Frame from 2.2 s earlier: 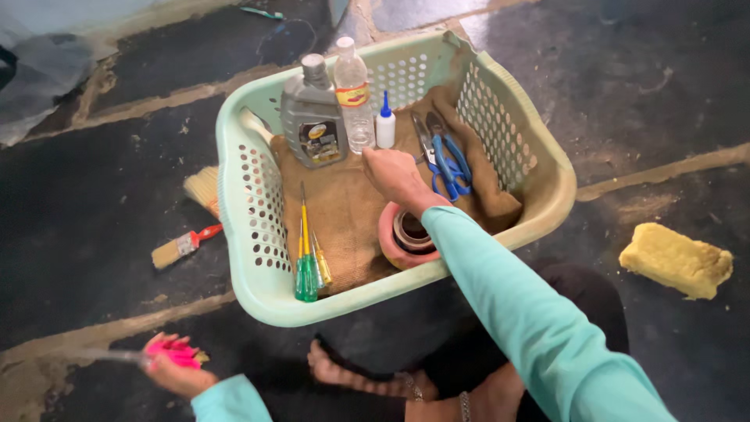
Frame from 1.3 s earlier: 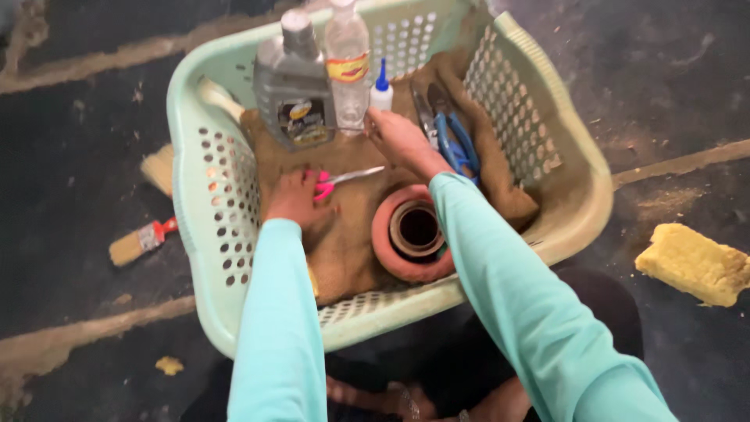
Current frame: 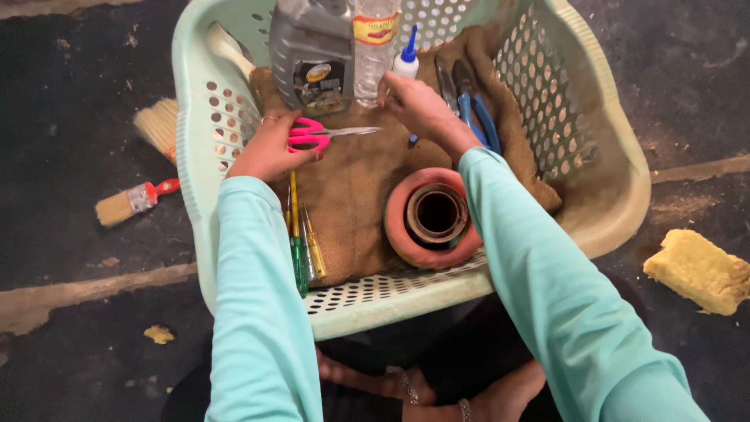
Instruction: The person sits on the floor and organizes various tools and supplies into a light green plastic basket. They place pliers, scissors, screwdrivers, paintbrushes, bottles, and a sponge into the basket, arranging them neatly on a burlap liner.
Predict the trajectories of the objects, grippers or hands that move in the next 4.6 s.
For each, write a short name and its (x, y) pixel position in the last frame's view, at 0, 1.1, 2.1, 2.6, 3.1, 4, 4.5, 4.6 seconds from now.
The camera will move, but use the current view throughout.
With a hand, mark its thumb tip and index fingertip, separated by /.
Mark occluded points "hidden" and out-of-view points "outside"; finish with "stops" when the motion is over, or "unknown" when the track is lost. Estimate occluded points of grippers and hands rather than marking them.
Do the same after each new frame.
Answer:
pink-handled scissors: (322, 134) (372, 132) (465, 120) (478, 120) stops
thin metal rod: (366, 98) (444, 48) hidden hidden (391, 119) stops
left hand: (315, 158)/(297, 114) (378, 150)/(346, 142) (347, 152)/(322, 137) (343, 158)/(321, 149) (345, 157)/(321, 149) (292, 103)/(287, 78) (221, 221)/(217, 218) (245, 211)/(241, 205)
right hand: (385, 105)/(386, 98) (470, 48)/(482, 40) (457, 106)/(461, 113) (416, 108)/(411, 104) (422, 92)/(414, 79) (413, 108)/(410, 90) (399, 123)/(395, 113) (380, 118)/(372, 106)

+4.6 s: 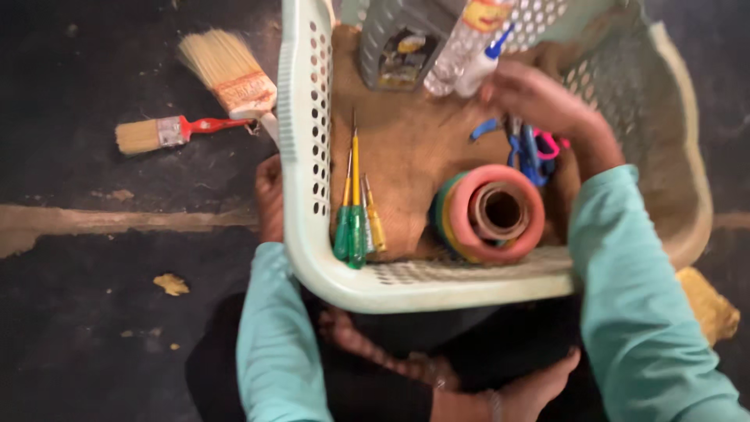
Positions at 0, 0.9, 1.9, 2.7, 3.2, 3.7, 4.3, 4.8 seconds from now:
large white-handled paintbrush: (240, 89) (209, 96) (142, 131) (195, 208) (186, 211) (182, 211) (132, 206) (132, 202)
small red-handled paintbrush: (172, 131) (172, 131) (232, 165) (276, 186) (116, 154) (175, 155) (232, 208) (129, 172)
left hand: (287, 167)/(281, 161) (244, 159)/(250, 159) (195, 204)/(160, 194) (223, 282)/(195, 256) (213, 284)/(179, 252) (217, 292)/(178, 260) (207, 289)/(158, 270) (204, 292)/(156, 268)
right hand: (483, 95)/(473, 83) (315, 322)/(310, 327) (257, 207)/(272, 194) (289, 217)/(297, 196) (212, 224)/(202, 189) (223, 219)/(222, 183) (265, 238)/(265, 210) (207, 232)/(204, 185)

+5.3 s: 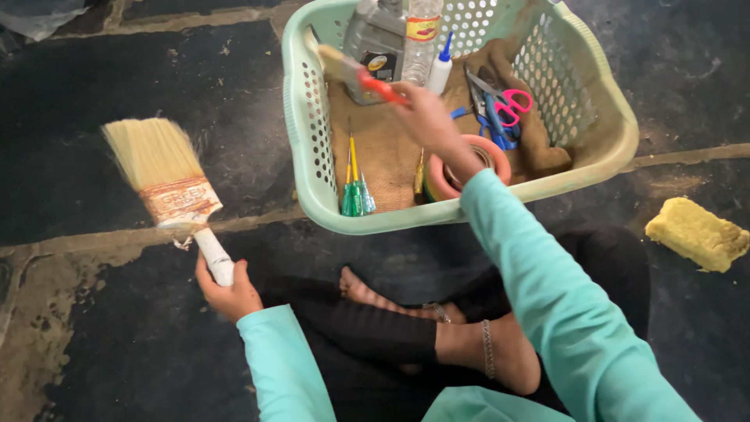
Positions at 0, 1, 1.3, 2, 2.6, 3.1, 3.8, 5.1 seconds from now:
large white-handled paintbrush: (178, 199) (214, 195) (206, 176) (402, 130) (399, 142) (396, 144) (394, 125) (399, 127)
small red-handled paintbrush: (361, 77) (428, 135) (428, 135) (428, 135) hidden hidden hidden hidden
left hand: (240, 261)/(204, 249) (251, 264)/(222, 245) (253, 261)/(222, 235) (391, 164)/(386, 157) (395, 160)/(366, 140) (392, 161)/(381, 150) (374, 125)/(370, 107) (404, 196)/(391, 171)
right hand: (390, 105)/(390, 87) (405, 170)/(398, 160) (429, 138)/(431, 131) (423, 119)/(419, 118) (416, 139)/(419, 135) (447, 77)/(465, 77) (492, 18)/(489, 17) (463, 50)/(461, 48)

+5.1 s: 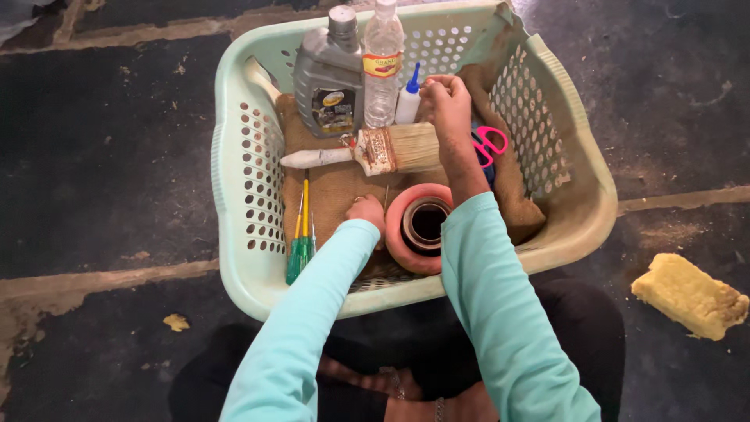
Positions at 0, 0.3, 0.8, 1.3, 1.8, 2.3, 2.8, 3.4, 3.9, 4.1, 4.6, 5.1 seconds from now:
small yellow screwdriver: (384, 209) (376, 236) (349, 185) hidden hidden hidden hidden (375, 197) (363, 196) (363, 196) (352, 196) (328, 158)
bunch of green-handled screwdrivers: (302, 238) (302, 238) (302, 238) (302, 238) (330, 210) (320, 220) (344, 223) (365, 205) (350, 211) (350, 205) (343, 210) (341, 203)
left hand: (379, 231)/(366, 202) (378, 220)/(369, 206) (331, 200)/(325, 203) (323, 225)/(307, 225) (331, 229)/(316, 220) (317, 245)/(294, 224) (319, 249)/(316, 225) (354, 213)/(362, 192) (331, 206)/(336, 195) (316, 212)/(317, 196) (338, 226)/(322, 208) (331, 225)/(325, 199)
right hand: (432, 85)/(430, 81) (431, 85)/(430, 81) (430, 84)/(427, 82) (426, 88)/(427, 87) (424, 91)/(426, 90) (433, 84)/(431, 83) (437, 81)/(434, 80) (427, 78)/(424, 76) (417, 85)/(416, 84) (404, 100)/(407, 96) (379, 188)/(371, 181) (344, 166)/(336, 154)

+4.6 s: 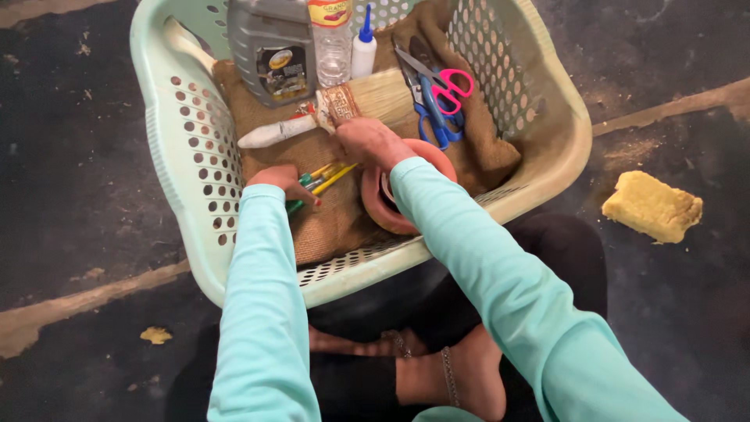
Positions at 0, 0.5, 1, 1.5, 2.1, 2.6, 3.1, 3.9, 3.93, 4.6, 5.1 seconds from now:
yellow sponge: (653, 206) (653, 206) (653, 206) (653, 206) (653, 206) (653, 206) (653, 206) (673, 159) (669, 158) outside (182, 229)
light green plastic basket: (355, 129) (355, 129) (355, 129) (355, 129) (355, 129) (366, 111) (361, 115) (375, 133) (377, 135) (400, 129) (425, 112)
small yellow screwdriver: (323, 171) (293, 132) (304, 165) stops
left hand: (314, 205)/(293, 188) (307, 204)/(295, 178) (506, 373)/(530, 324) outside/(675, 409) outside/(674, 366) (378, 294)/(356, 277) (336, 276)/(325, 261) (357, 284)/(331, 254) (333, 277)/(305, 248) (223, 260)/(251, 221) (235, 259)/(260, 225)
right hand: (351, 158)/(342, 152) (313, 139)/(303, 126) (658, 308)/(651, 273) (711, 334)/(712, 301) outside (532, 222)/(554, 188) (524, 240)/(556, 202) (634, 148)/(682, 107) (632, 159)/(677, 115) (737, 101)/(747, 60) (194, 262)/(122, 225)

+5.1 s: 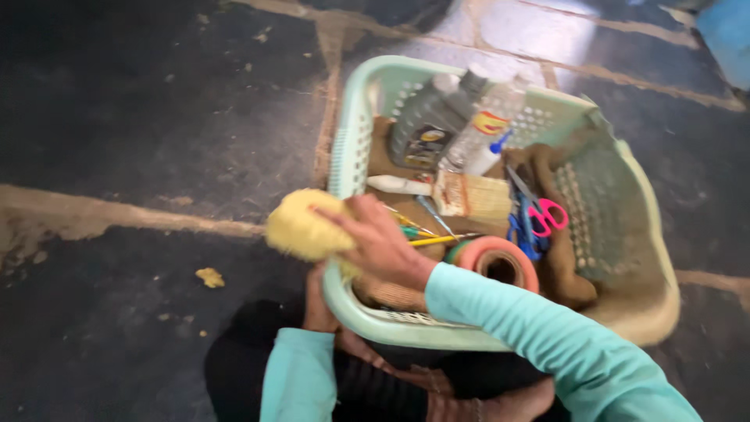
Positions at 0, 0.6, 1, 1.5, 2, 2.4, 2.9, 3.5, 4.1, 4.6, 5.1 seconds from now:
yellow sponge: (311, 225) (370, 96) (365, 176) (376, 148) (356, 215) (365, 263) (384, 280) (530, 270) (372, 226) (457, 256) (469, 268)
light green plastic basket: (492, 217) (496, 221) (493, 222) (497, 218) (486, 215) (478, 216) (501, 223) (476, 186) (482, 207) (461, 203) (451, 197)
left hand: (321, 266)/(343, 246) (326, 262)/(344, 239) (323, 261)/(354, 252) (316, 251)/(347, 242) (310, 239)/(339, 226) (303, 257)/(332, 235) (369, 304)/(345, 300) (312, 222)/(296, 208) (380, 261)/(336, 258) (364, 257)/(321, 255) (379, 244)/(338, 240)
right hand: (326, 258)/(302, 208) (369, 119)/(389, 89) (365, 211)/(379, 174) (370, 145)/(392, 114) (361, 236)/(381, 198) (394, 292)/(372, 249) (403, 305)/(383, 273) (545, 300)/(515, 267) (391, 256)/(368, 230) (466, 275)/(452, 271) (474, 295)/(453, 276)

